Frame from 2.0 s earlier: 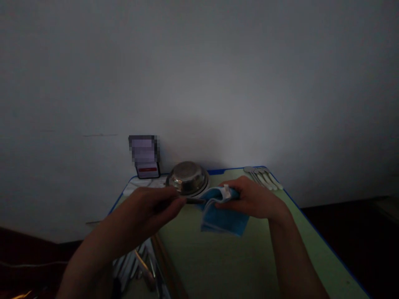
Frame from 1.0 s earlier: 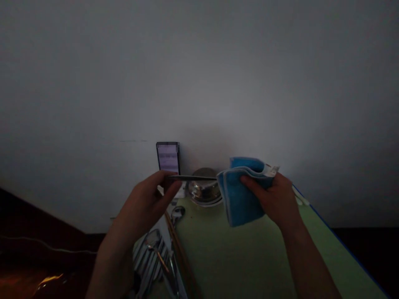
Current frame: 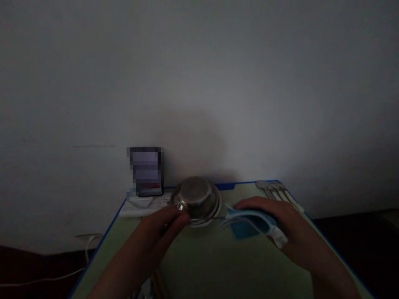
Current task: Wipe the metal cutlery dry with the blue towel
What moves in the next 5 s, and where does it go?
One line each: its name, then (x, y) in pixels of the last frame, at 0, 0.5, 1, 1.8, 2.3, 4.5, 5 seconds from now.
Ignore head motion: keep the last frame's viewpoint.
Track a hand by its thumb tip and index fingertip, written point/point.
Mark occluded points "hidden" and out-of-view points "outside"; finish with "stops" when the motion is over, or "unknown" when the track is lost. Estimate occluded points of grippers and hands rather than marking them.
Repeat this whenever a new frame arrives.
blue towel: (251, 224) (256, 214) (251, 220) (250, 228) (253, 229) (239, 260) (241, 261)
long metal spoon: (212, 219) (216, 217) (216, 223) (212, 226) (212, 220) (277, 201) (276, 200)
left hand: (190, 218)/(186, 231) (192, 217)/(192, 221) (191, 227)/(192, 229) (191, 233)/(191, 227) unknown
right hand: (251, 225)/(235, 209) (258, 227)/(245, 193) (248, 232)/(237, 199) (244, 240)/(228, 211) (252, 219)/(242, 203) (273, 197)/(273, 190) unknown

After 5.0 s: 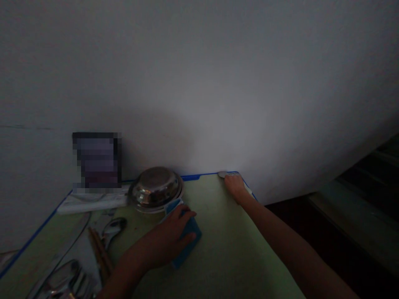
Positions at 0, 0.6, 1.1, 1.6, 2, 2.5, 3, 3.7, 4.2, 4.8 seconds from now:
blue towel: (188, 233) (188, 233) (189, 232) (170, 243) (162, 249) stops
long metal spoon: (230, 186) (229, 186) (229, 187) (231, 195) stops
brown wooden chopstick: (100, 257) (100, 257) (100, 257) (100, 257) (100, 257) (100, 257) (100, 257) (100, 257) (100, 257) outside
left hand: (194, 233)/(199, 217) (194, 235)/(197, 223) (194, 235)/(197, 223) (150, 224)/(147, 226) (65, 292)/(45, 286) (77, 274)/(74, 264) (100, 247)/(98, 238) (82, 260)/(82, 252) unknown

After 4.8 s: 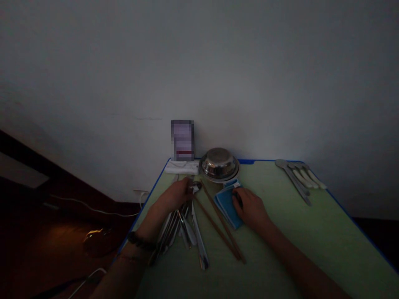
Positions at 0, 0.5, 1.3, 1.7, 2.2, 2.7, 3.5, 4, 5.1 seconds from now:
blue towel: (228, 205) (228, 205) (228, 205) (228, 205) (228, 205) (228, 205) (255, 197) (282, 168) (251, 192)
shiny round-bowled metal spoon: (193, 192) (193, 192) (197, 188) (195, 193) (192, 193) (189, 184) (218, 153) (235, 162) (218, 163)
brown wooden chopstick: (216, 226) (228, 225) stops
left hand: (194, 193)/(194, 187) (200, 188)/(199, 180) (200, 185)/(198, 180) (199, 184)/(197, 178) (195, 180)/(194, 177) (185, 168)/(187, 166) (223, 152)/(222, 152) (238, 160)/(237, 164) (240, 174)/(235, 172)
right hand: (234, 198)/(233, 195) (235, 197)/(233, 195) (235, 197)/(234, 195) (235, 197)/(234, 195) (236, 197)/(234, 194) (235, 197)/(233, 194) (268, 204)/(261, 202) (301, 156)/(288, 154) (260, 162)/(259, 173)

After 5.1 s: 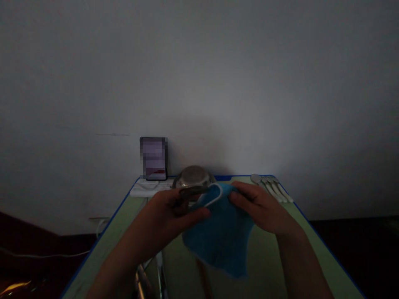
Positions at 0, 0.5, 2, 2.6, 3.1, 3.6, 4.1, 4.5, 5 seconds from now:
blue towel: (219, 231) (222, 211) (207, 187) (217, 191) (215, 183) (210, 194) (197, 224) (204, 225) (201, 222)
shiny round-bowled metal spoon: (185, 195) (177, 185) hidden hidden hidden (189, 173) (190, 180) (194, 183) (191, 179)
left hand: (207, 210)/(204, 205) (194, 195)/(192, 196) (202, 203)/(200, 219) (209, 215)/(204, 234) (211, 206)/(209, 218) (202, 191)/(196, 191) (194, 204)/(195, 209) (195, 201)/(191, 211) (193, 196)/(189, 207)
right hand: (228, 196)/(229, 206) (235, 208)/(235, 216) (224, 201)/(219, 193) (220, 191)/(219, 189) (222, 187)/(224, 193) (222, 196)/(221, 191) (221, 237)/(215, 184) (229, 209)/(228, 202) (232, 207)/(225, 206)

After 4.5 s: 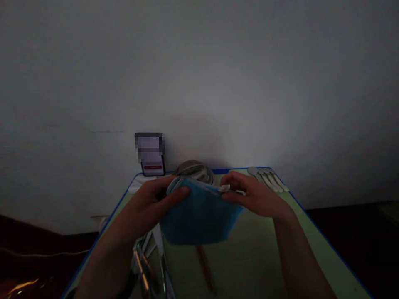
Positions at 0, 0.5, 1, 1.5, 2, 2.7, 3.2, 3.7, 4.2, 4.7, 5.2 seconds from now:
blue towel: (199, 213) (197, 210) (197, 211) (232, 207) (236, 192) (214, 189) (229, 169) (235, 164) (231, 166) (239, 163) (236, 163)
shiny round-bowled metal spoon: (188, 174) (186, 170) (188, 174) (188, 178) (206, 191) (207, 191) (208, 191) (221, 189) (207, 191) (223, 198) (223, 196)
left hand: (190, 190)/(187, 201) (188, 186)/(184, 197) (187, 190)/(186, 196) (187, 184)/(190, 192) (204, 196)/(203, 211) (206, 202)/(204, 216) (207, 198)/(205, 212) (207, 206)/(206, 218) (207, 202)/(199, 217) (205, 232)/(209, 225) (208, 226)/(219, 207)
right hand: (224, 197)/(223, 191) (226, 195)/(220, 195) (223, 206)/(226, 198) (238, 189)/(228, 184) (240, 164)/(234, 170) (218, 184)/(215, 189) (232, 163)/(233, 157) (242, 160)/(237, 154) (236, 160)/(234, 152) (246, 155)/(241, 151) (244, 155)/(238, 152)

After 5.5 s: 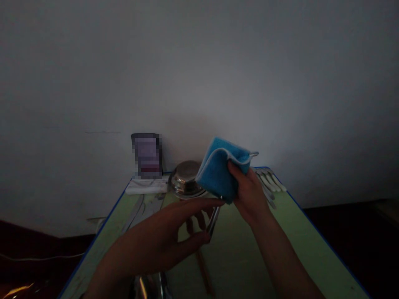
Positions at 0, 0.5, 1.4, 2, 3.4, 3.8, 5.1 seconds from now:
blue towel: (222, 169) (218, 170) (238, 163) (228, 165) (240, 193) (237, 189) (236, 162)
shiny round-bowled metal spoon: (218, 209) (216, 213) (221, 197) (215, 200) (211, 197) (207, 196) (215, 184)
left hand: (204, 235)/(219, 204) (206, 234)/(223, 200) (194, 231)/(210, 198) (207, 229)/(206, 231) (183, 207)/(188, 211) (186, 206)/(189, 213) (194, 206)/(192, 216)
right hand: (231, 161)/(226, 154) (227, 164)/(224, 154) (242, 156)/(237, 152) (233, 160)/(227, 155) (247, 196)/(240, 195) (239, 186)/(234, 172) (233, 163)/(231, 154)

